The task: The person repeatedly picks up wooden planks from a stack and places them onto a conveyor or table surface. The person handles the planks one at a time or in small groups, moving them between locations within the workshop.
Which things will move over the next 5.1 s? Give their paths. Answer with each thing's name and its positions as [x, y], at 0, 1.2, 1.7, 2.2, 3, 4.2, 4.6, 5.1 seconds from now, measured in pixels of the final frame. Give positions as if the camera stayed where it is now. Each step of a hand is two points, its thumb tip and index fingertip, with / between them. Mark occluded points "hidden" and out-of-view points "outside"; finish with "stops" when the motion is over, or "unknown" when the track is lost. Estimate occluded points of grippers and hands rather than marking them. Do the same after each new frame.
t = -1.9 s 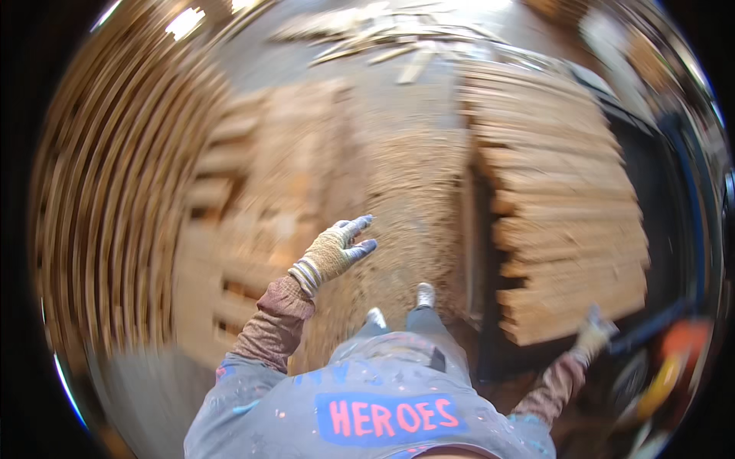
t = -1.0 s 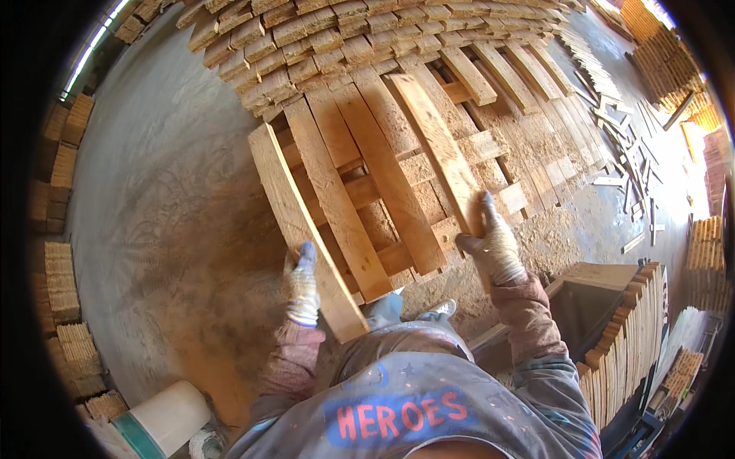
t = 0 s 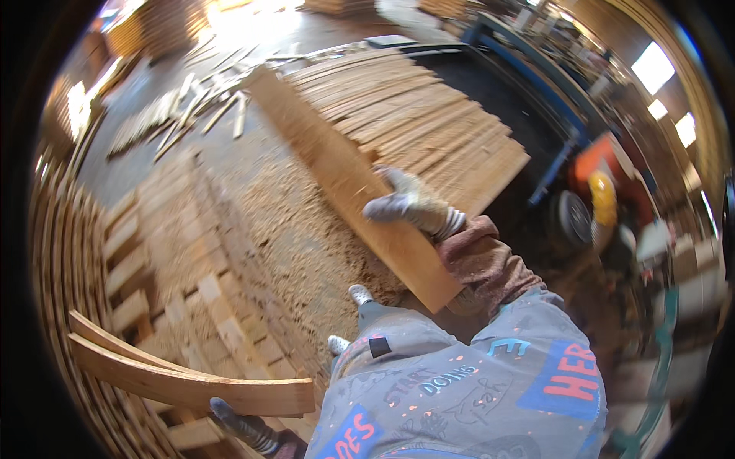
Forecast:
pair of wooden planks: [189, 386] [453, 131] [438, 105] [416, 36] [241, 48] [289, 30] [237, 118] [209, 149]
pair of wooden planks: [350, 189] [464, 154] [487, 167] [503, 223] hidden hidden hidden hidden
sawdust-covered pair of wooden planks: [212, 339] [212, 339] [212, 339] [212, 339] [212, 339] [212, 339] [212, 339] [210, 363]
left hand: [212, 403]/[206, 388] [443, 158]/[441, 149] [420, 138]/[421, 120] [371, 75]/[373, 73] [229, 67]/[235, 75] [278, 73]/[273, 73] [276, 142]/[247, 141] [221, 344]/[189, 352]
right hand: [368, 214]/[367, 189] [443, 160]/[445, 168] [475, 192]/[495, 195] [484, 240]/[490, 245] [335, 62]/[343, 65] [379, 125]/[381, 125] [269, 119]/[268, 116] [229, 142]/[228, 131]

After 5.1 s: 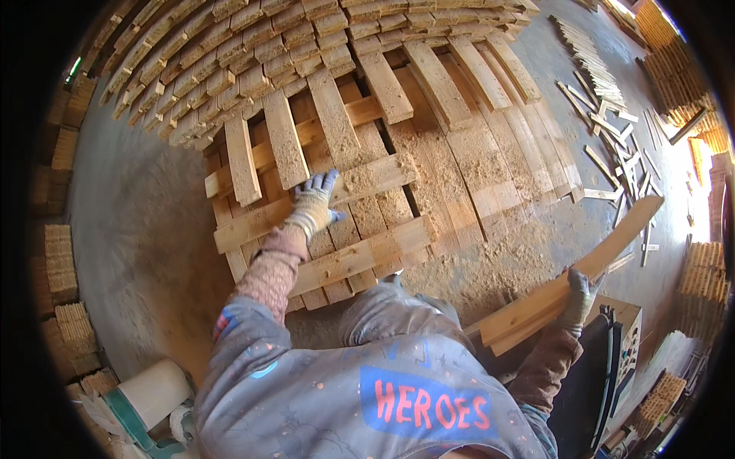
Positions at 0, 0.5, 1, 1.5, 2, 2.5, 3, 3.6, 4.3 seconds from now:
pair of wooden planks: [571, 283] [586, 269] [579, 236] [494, 182] [585, 275] [603, 389] [614, 365] [610, 357] [610, 357]
sawdust-covered pair of wooden planks: [318, 204] [340, 261] [499, 189] [479, 176] [566, 331] [587, 396] [600, 366] [598, 357] [598, 357]
single wooden plank: [296, 138] [296, 138] [296, 138] [296, 138] hidden hidden hidden [290, 204] [371, 264]
left hand: [343, 216]/[334, 171] [343, 278]/[348, 228] [482, 178]/[473, 137] [428, 159]/[418, 136] [363, 133]/[349, 104] [356, 192]/[359, 154] [368, 196]/[373, 167] [331, 272]/[331, 257] [272, 169]/[244, 160]
right hand: [575, 271]/[589, 261] [560, 279]/[584, 248] [518, 212]/[528, 199] [449, 181]/[514, 184] [582, 272]/[588, 268] [613, 380]/[599, 420] [616, 359]/[631, 375] [312, 244]/[322, 202] [437, 323]/[449, 280]

